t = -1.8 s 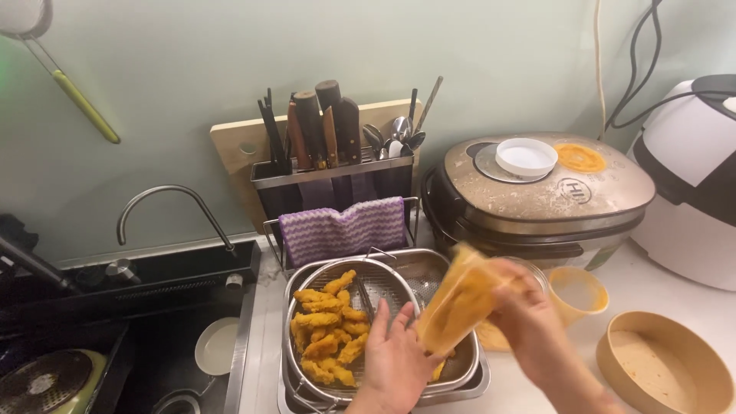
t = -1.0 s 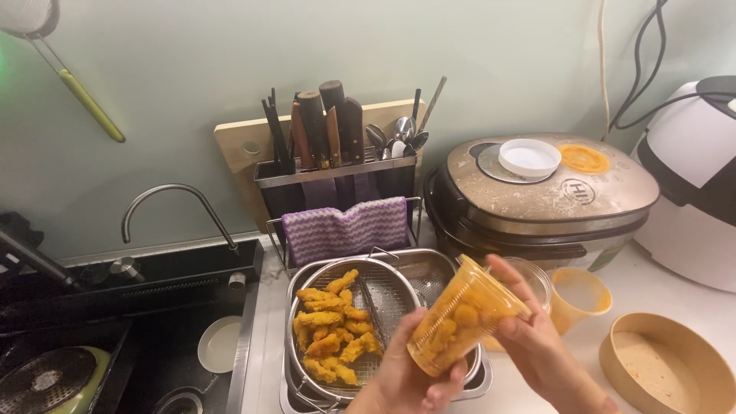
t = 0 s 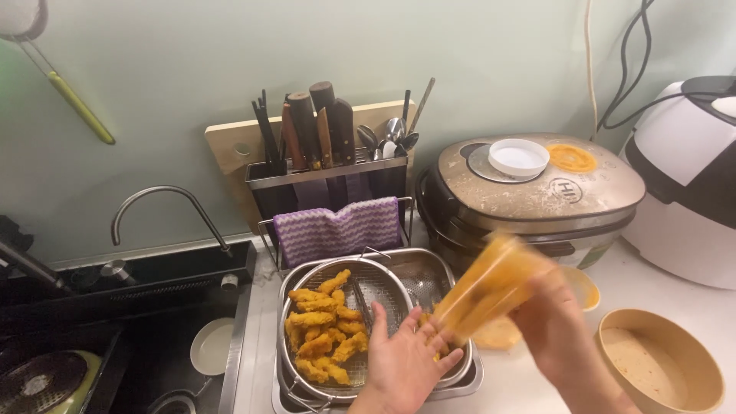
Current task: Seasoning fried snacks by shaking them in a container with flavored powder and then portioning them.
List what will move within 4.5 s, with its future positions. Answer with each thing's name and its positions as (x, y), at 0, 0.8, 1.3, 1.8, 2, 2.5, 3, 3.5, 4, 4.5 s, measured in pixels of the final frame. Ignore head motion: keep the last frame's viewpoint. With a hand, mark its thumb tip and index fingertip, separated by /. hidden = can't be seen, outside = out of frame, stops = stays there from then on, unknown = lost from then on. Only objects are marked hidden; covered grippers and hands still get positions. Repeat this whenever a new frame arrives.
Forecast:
clear plastic shaker cup: (488, 287) (482, 322) (506, 319) (516, 320) (550, 297) (546, 302) (533, 362) (523, 368) (504, 363) (327, 315)
powder-coated cup lid: (522, 250) (500, 286) (536, 292) (547, 289) (591, 262) (584, 265) (561, 341) (547, 348) (541, 355) (538, 368)
pair of long dark chopsticks: (360, 301) (360, 301) (360, 301) (360, 301) (360, 301) (360, 301) (360, 301) (360, 301) (360, 301) (382, 377)
left hand: (373, 301)/(429, 306) (451, 331)/(469, 319) (422, 307)/(490, 302) (424, 313)/(485, 313) (427, 309)/(483, 310) (449, 304)/(483, 311) (561, 409)/(535, 359) (550, 398)/(517, 357) (516, 413)/(495, 341) (352, 344)/(326, 293)
right hand: (539, 270)/(511, 251) (527, 313)/(503, 265) (542, 322)/(530, 288) (553, 314)/(538, 288) (604, 289)/(572, 258) (596, 289)/(571, 267) (562, 288)/(523, 305) (543, 354)/(531, 324) (555, 348)/(560, 341) (411, 350)/(371, 332)

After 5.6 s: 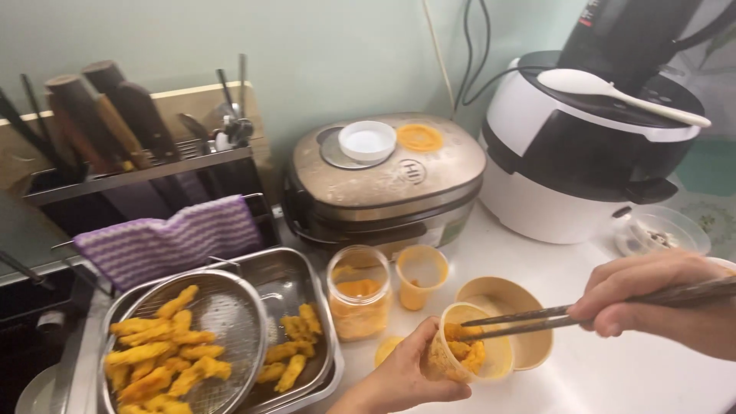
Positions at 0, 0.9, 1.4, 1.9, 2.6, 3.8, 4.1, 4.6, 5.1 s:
clear plastic shaker cup: (466, 346) (469, 341) (477, 325) (466, 319) (484, 331) (467, 321) (466, 326) (488, 333) (463, 312)
pair of long dark chopsticks: (598, 309) (616, 278) (606, 316) (621, 290) (608, 343) (599, 301) (622, 306) (527, 336) (611, 294)
fried snack strip: (462, 332) (521, 268) (547, 266) stops
fried snack strip: hidden hidden hidden (503, 291) hidden (533, 335) stops
fried snack strip: hidden hidden hidden hidden (488, 343) (514, 326) stops
fried snack strip: hidden hidden hidden hidden hidden (491, 293) (521, 302) (535, 289) (535, 289)
left hand: (467, 392)/(463, 332) (468, 377)/(462, 327) (480, 357)/(470, 307) (471, 350)/(455, 302) (482, 365)/(480, 317) (463, 351)/(460, 311) (468, 353)/(462, 308) (481, 368)/(484, 322) (463, 344)/(453, 298)
right hand: (602, 316)/(584, 310) (633, 253)/(612, 276) (605, 308)/(592, 307) (630, 271)/(608, 291) (567, 358)/(550, 351) (602, 311)/(583, 314) (593, 296)/(594, 306) (540, 369)/(532, 354) (620, 284)/(609, 298)

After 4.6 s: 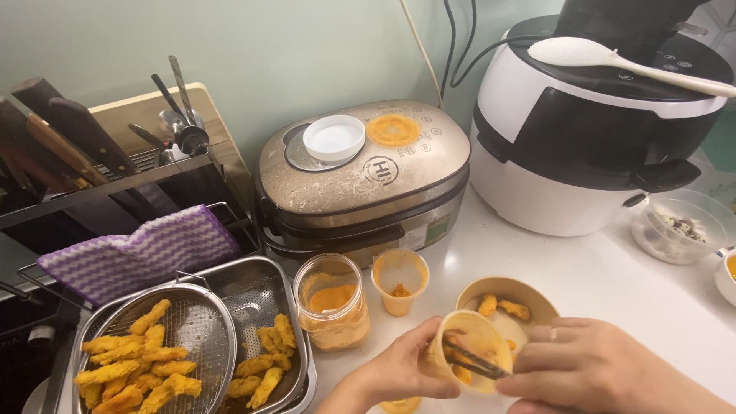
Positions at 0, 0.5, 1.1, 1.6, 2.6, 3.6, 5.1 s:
clear plastic shaker cup: (467, 352) (444, 325) (456, 335) (468, 336) (462, 339) (451, 339) (460, 347)
pair of long dark chopsticks: (495, 370) (609, 306) (592, 345) (550, 346) (598, 346) (613, 321) (560, 345)
left hand: (456, 394)/(464, 338) (442, 361)/(435, 308) (460, 368)/(455, 307) (473, 368)/(457, 304) (458, 371)/(454, 306) (448, 376)/(444, 314) (461, 382)/(455, 317)
right hand: (512, 408)/(506, 386) (622, 293)/(609, 307) (551, 338)/(544, 332) (505, 335)/(497, 329) (595, 348)/(579, 344) (639, 303)/(616, 312) (530, 338)/(519, 353)

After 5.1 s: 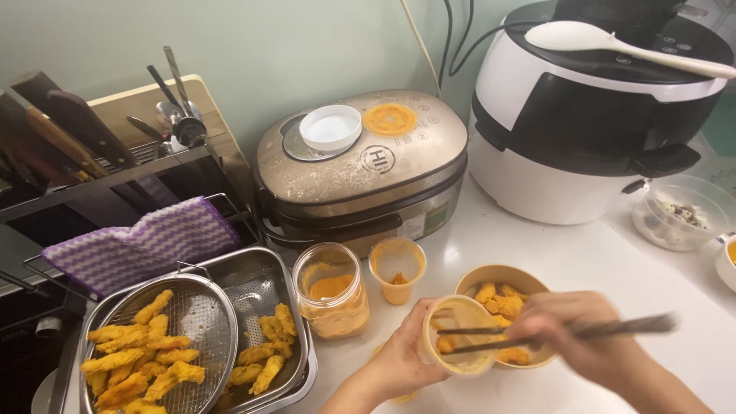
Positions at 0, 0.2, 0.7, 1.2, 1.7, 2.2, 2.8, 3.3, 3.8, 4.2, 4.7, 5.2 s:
clear plastic shaker cup: (459, 336) (448, 325) (293, 347) (76, 377) (75, 410) outside (62, 411) (51, 409) (55, 409) outside (49, 401) (37, 399)
pair of long dark chopsticks: (558, 332) (614, 282) (481, 287) (358, 292) (274, 271) (189, 313) (210, 307) (216, 285) (216, 283) (226, 263) (206, 288) (221, 275)
left hand: (459, 370)/(453, 307) (449, 364)/(434, 304) unknown
right hand: (527, 326)/(517, 342) (674, 244)/(622, 277) unknown

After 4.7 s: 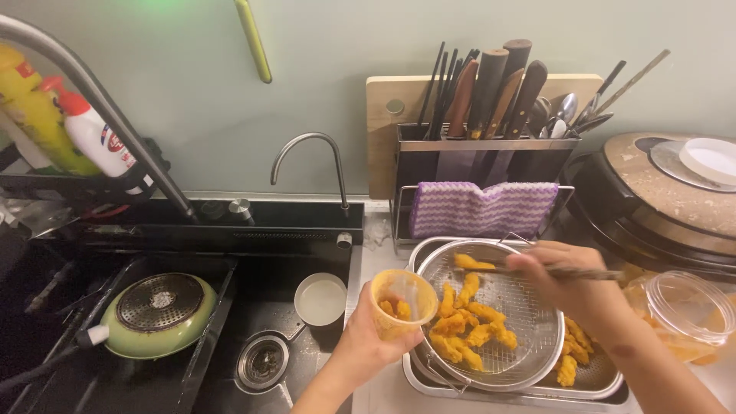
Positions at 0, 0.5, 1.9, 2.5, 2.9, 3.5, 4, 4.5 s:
clear plastic shaker cup: (401, 305) (414, 301) (413, 310) (394, 307) (422, 321) (391, 308) (396, 315) (409, 316)
pair of long dark chopsticks: (541, 271) (581, 269) (598, 272) (602, 315) (602, 287) (561, 330) (559, 329) (572, 293)
left hand: (420, 336)/(395, 286) (431, 334)/(405, 276) (432, 343)/(407, 286) (419, 331)/(394, 280) (444, 358)/(422, 296) (415, 332)/(386, 282) (418, 345)/(394, 289) (435, 345)/(411, 288)
right hand: (513, 259)/(525, 267) (605, 243)/(570, 259) (622, 252)/(590, 264) (575, 311)/(573, 310) (640, 260)/(603, 273) (532, 315)/(525, 321) (548, 313)/(533, 326) (603, 267)/(556, 284)

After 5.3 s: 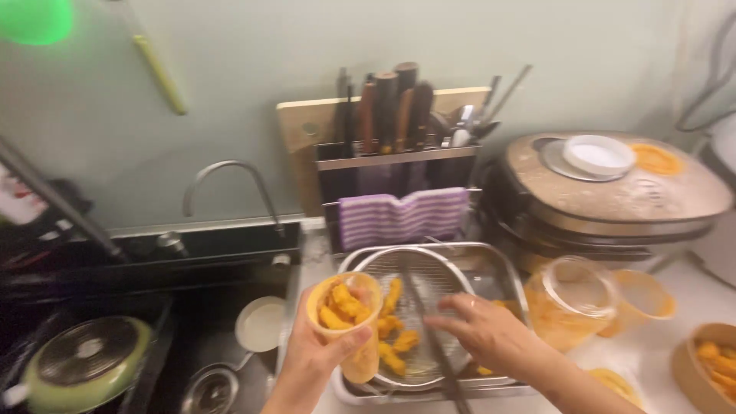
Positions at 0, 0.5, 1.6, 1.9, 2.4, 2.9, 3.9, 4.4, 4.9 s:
clear plastic shaker cup: (348, 319) (528, 350) (572, 352) (582, 351) (581, 346) (546, 339) (570, 342) (575, 343) (582, 347)
small white plastic spoon: hidden hidden (583, 283) (622, 277) (642, 311) (581, 289) (616, 278) (632, 311) (639, 295)
left hand: (367, 329)/(347, 282) (542, 357)/(515, 314) (600, 373)/(558, 321) (616, 371)/(571, 318) (617, 367)/(571, 315) (575, 351)/(535, 310) (602, 360)/(558, 310) (609, 360)/(562, 310) (614, 364)/(571, 315)
right hand: (470, 351)/(430, 323) (583, 303)/(565, 302) (603, 261)/(591, 264) (674, 256)/(652, 257) (692, 300)/(672, 293) (583, 287)/(575, 279) (670, 261)/(649, 257) (681, 300)/(662, 296) (686, 293)/(672, 282)

